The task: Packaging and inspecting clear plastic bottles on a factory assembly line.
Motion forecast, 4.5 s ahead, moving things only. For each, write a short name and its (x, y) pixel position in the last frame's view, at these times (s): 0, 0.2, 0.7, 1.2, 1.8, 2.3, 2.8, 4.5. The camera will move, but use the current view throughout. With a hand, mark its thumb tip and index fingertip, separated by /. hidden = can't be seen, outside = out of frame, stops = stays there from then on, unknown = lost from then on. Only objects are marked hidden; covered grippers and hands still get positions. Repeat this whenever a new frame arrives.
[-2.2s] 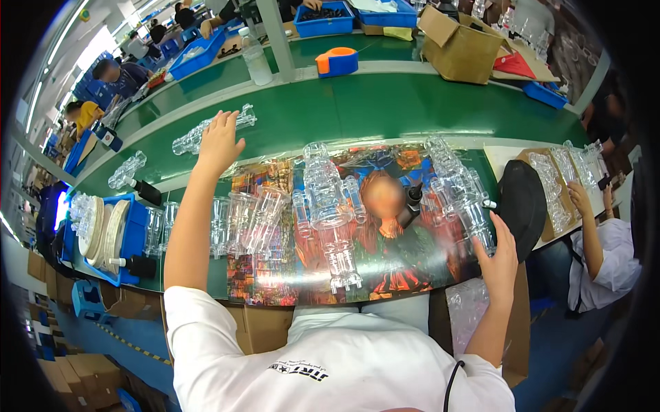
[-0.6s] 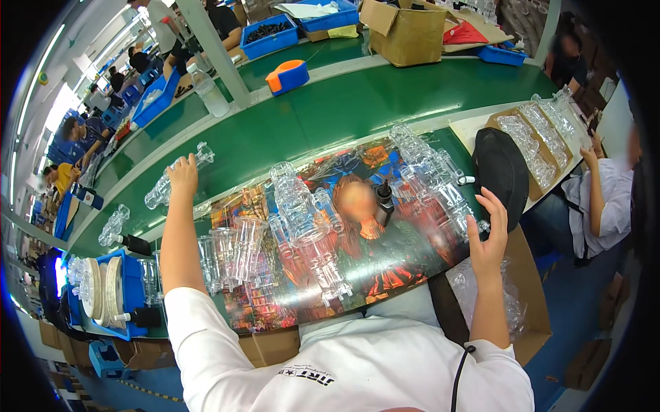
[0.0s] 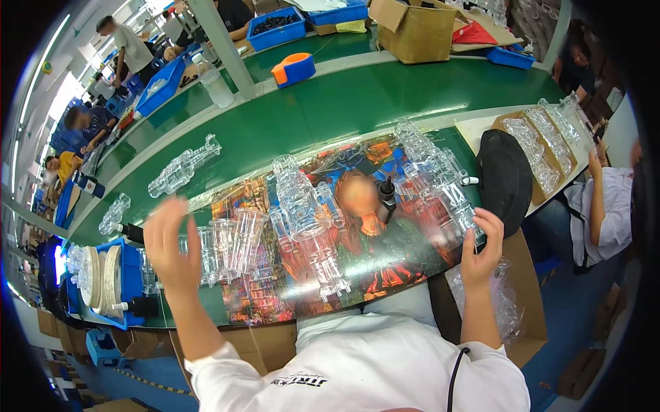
left hand: (187, 221)/(180, 202) (193, 305)/(189, 296) (200, 294)/(203, 289) (198, 293)/(200, 286) (201, 293)/(202, 287) (202, 293)/(203, 286) (201, 295)/(202, 288) (194, 293)/(195, 285)
right hand: (471, 230)/(476, 219) (446, 242)/(449, 235) (420, 249)/(418, 246) (409, 247)/(408, 243) (413, 245)/(411, 240) unknown

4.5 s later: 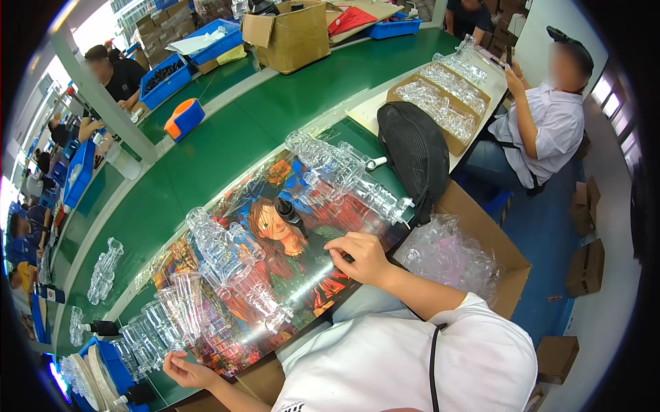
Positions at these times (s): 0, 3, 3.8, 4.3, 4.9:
clear nutcracker-shaped plastic bottle: (346, 175) (346, 175) (346, 175) (339, 167) (320, 137)

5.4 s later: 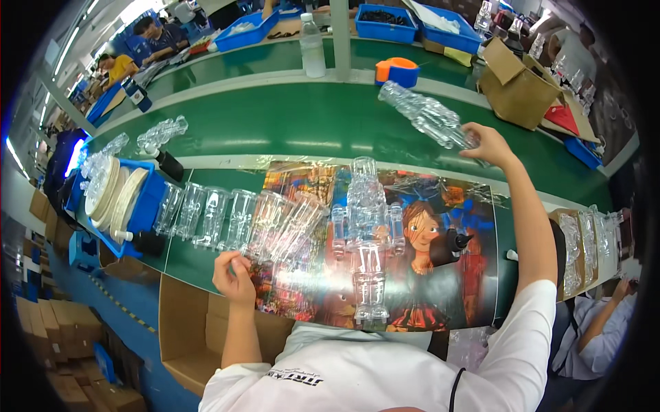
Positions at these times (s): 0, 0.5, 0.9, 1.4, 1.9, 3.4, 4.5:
clear nutcracker-shaped plastic bottle: (433, 118) (400, 118) (392, 118) (316, 111) stops
clear nutcracker-shaped plastic bottle: (367, 235) (367, 235) (367, 235) (367, 235) (367, 235) (333, 288) (327, 336)
left hand: (233, 258)/(236, 254) (231, 262)/(234, 258) (229, 260)/(232, 257) (226, 268)/(229, 263) (226, 268)/(230, 262) (252, 281)/(280, 243) (265, 360)/(235, 283)
right hand: (466, 156)/(466, 131) (440, 138)/(431, 110) (443, 136)/(432, 105) (486, 275)/(493, 259) (374, 275)/(386, 264) (360, 350)/(367, 299) (394, 343)/(404, 322)

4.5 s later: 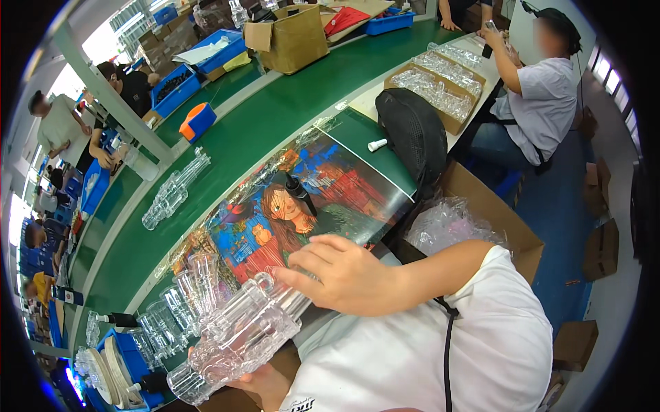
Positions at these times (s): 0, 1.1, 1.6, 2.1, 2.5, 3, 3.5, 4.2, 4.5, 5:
clear nutcracker-shaped plastic bottle: (253, 328) (266, 85) (257, 116) (255, 125) (237, 133) stops
left hand: (240, 378)/(194, 347) (195, 309)/(175, 306) (209, 308)/(194, 307) (210, 313)/(197, 313) (208, 314)/(197, 314) (208, 316)/(199, 318) (210, 310)/(201, 309) (218, 303)/(210, 303) stops
right hand: (311, 292)/(286, 272) (306, 86)/(293, 69) (287, 107)/(273, 99) (285, 113)/(270, 106) (287, 107)/(258, 92) (362, 175)/(367, 170) (356, 188)/(365, 188) (363, 182)/(373, 185) stops

